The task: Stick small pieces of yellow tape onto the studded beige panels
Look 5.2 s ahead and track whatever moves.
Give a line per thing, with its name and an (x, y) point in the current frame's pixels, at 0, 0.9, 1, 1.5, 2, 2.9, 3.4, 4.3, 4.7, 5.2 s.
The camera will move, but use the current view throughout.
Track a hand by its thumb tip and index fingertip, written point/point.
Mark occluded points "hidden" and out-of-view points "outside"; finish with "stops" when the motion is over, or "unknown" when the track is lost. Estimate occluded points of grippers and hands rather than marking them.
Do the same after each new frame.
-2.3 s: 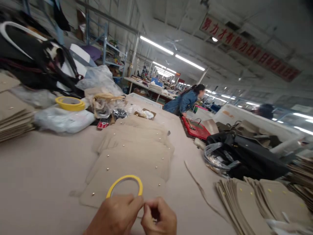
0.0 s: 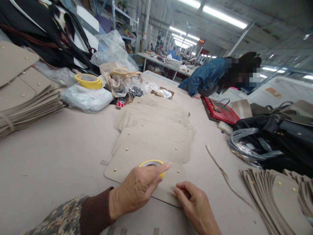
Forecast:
yellow tape roll: (152, 169) (159, 169) (161, 168) (159, 161) (159, 167) (158, 166) (159, 164) (158, 168) (156, 162) (155, 163)
studded beige panel: (143, 175) (143, 175) (143, 175) (143, 175) (143, 175) (143, 175) (136, 183) stops
small yellow tape piece: hidden hidden hidden hidden (178, 172) (176, 172) hidden hidden (173, 182) (173, 182)
left hand: (159, 178)/(169, 168) (171, 183)/(167, 191) (173, 181)/(169, 188) (169, 174)/(169, 181) (167, 181)/(165, 184) (166, 180)/(166, 183) (166, 176)/(173, 175) (166, 182)/(167, 189) (163, 177)/(162, 180) (163, 177)/(162, 179)
right hand: (176, 188)/(175, 191) (175, 181)/(172, 186) (175, 179)/(174, 185) (174, 172)/(174, 178) (179, 169)/(180, 176) (179, 174)/(178, 174) (176, 180)/(174, 181) (174, 178)/(172, 183) (175, 165)/(175, 173) (176, 165)/(177, 165)

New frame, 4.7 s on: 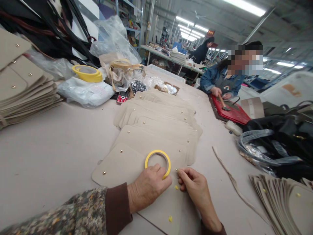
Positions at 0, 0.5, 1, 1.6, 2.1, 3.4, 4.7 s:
yellow tape roll: (157, 164) (157, 165) (155, 158) (156, 162) (160, 168) (163, 153) (159, 162)
studded beige panel: (135, 187) (135, 187) (135, 187) (130, 200) (128, 202) stops
studded beige panel: (142, 157) (142, 157) (142, 157) (136, 175) (135, 177) stops
small yellow tape piece: (178, 170) (176, 170) (175, 187) (173, 216) stops
left hand: (165, 182)/(163, 184) (165, 181)/(163, 184) (163, 172)/(162, 175) (165, 174)/(167, 175) (168, 187)/(179, 174) (172, 167)/(172, 171) (166, 175)/(168, 177)
right hand: (179, 169)/(178, 177) (179, 169)/(181, 168) (177, 167)/(175, 171) (178, 187)/(175, 188) (177, 187)/(171, 185) (180, 165)/(180, 169) (177, 168)/(176, 171)

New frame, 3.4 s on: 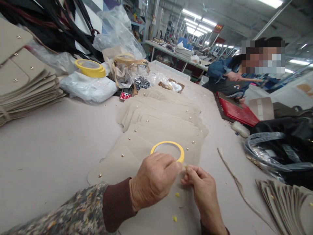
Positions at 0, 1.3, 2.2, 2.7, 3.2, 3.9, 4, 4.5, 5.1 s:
yellow tape roll: (167, 154) (162, 162) (170, 167) (176, 159) (167, 153) (165, 155) stops
studded beige panel: (137, 176) (137, 176) (134, 190) (136, 188) hidden hidden hidden hidden hidden
small yellow tape piece: (186, 167) (180, 169) hidden hidden (178, 180) (178, 180) (178, 180) hidden hidden
left hand: (177, 170)/(177, 173) (169, 176)/(171, 178) (180, 189)/(190, 179) (184, 174)/(183, 179) (174, 169)/(172, 171) (173, 167)/(172, 169) (174, 167)/(173, 170) (178, 175)/(187, 162) (177, 170)/(177, 175)
right hand: (185, 166)/(184, 171) (181, 169)/(180, 171) (188, 189)/(181, 190) (190, 169)/(188, 173) (185, 165)/(184, 172) (184, 168)/(182, 171) (184, 167)/(182, 171) (186, 177)/(182, 171) (185, 173)/(181, 174)

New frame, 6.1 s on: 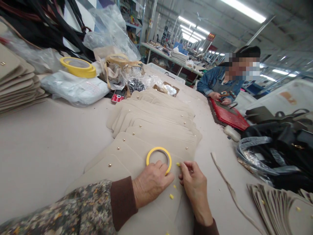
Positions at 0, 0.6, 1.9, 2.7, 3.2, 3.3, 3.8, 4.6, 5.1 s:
yellow tape roll: (159, 161) (159, 161) (169, 161) (161, 157) (162, 160) (165, 157) (166, 168) (170, 160) (162, 157)
left hand: (167, 177)/(166, 180) (166, 177)/(168, 178) (179, 178)/(176, 181) (169, 171)/(168, 173) (169, 173)/(170, 178) (171, 172)/(170, 176) (177, 185)/(186, 171) (179, 175)/(178, 179) (171, 174)/(169, 176)
right hand: (181, 164)/(182, 165) (176, 170)/(174, 176) (190, 174)/(188, 177) (184, 170)/(186, 170) (184, 169)/(182, 172) (183, 173)/(181, 177) (186, 187)/(181, 181) (187, 171)/(185, 177) (183, 162)/(181, 165)

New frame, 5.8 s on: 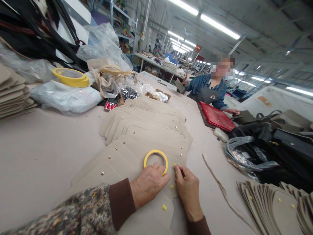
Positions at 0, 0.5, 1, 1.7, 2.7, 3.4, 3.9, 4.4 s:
yellow tape roll: (156, 164) (157, 163) (163, 168) (169, 172) (159, 165) (165, 168) (165, 171) (163, 164)
small yellow tape piece: hidden hidden hidden hidden (179, 181) (176, 196) stops
left hand: (163, 178)/(163, 181) (161, 177)/(164, 181) (171, 186)/(181, 173) (177, 184)/(175, 189) (164, 180)/(165, 182) (174, 184)/(182, 177) (173, 186)/(175, 187) (172, 181)/(170, 184)
right hand: (177, 167)/(174, 170) (173, 177)/(172, 184) (179, 187)/(173, 184) (186, 178)/(184, 183) (182, 182)/(181, 187) (181, 188)/(178, 189) (183, 191)/(178, 191) (184, 175)/(182, 178)

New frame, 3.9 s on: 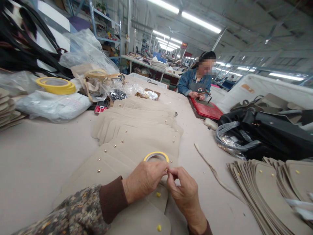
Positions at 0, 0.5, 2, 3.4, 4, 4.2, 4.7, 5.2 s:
yellow tape roll: (156, 161) (155, 156) (156, 154) (153, 152) (153, 153) (152, 153) (155, 152) (157, 154)
small yellow tape piece: hidden (174, 163) hidden (163, 173) (163, 173) (163, 173) hidden hidden
left hand: (164, 172)/(167, 172) (164, 168)/(163, 172) (160, 166)/(164, 168) (161, 165)/(160, 167) (159, 165)/(160, 166) (158, 164)/(159, 166) (162, 162)/(166, 161) (165, 167)/(170, 160)
right hand: (173, 174)/(168, 175) (175, 162)/(175, 166) (169, 172)/(168, 176) (172, 161)/(173, 167) (172, 161)/(173, 163) (171, 164)/(171, 167) (168, 171)/(169, 181) (171, 167)/(166, 168)

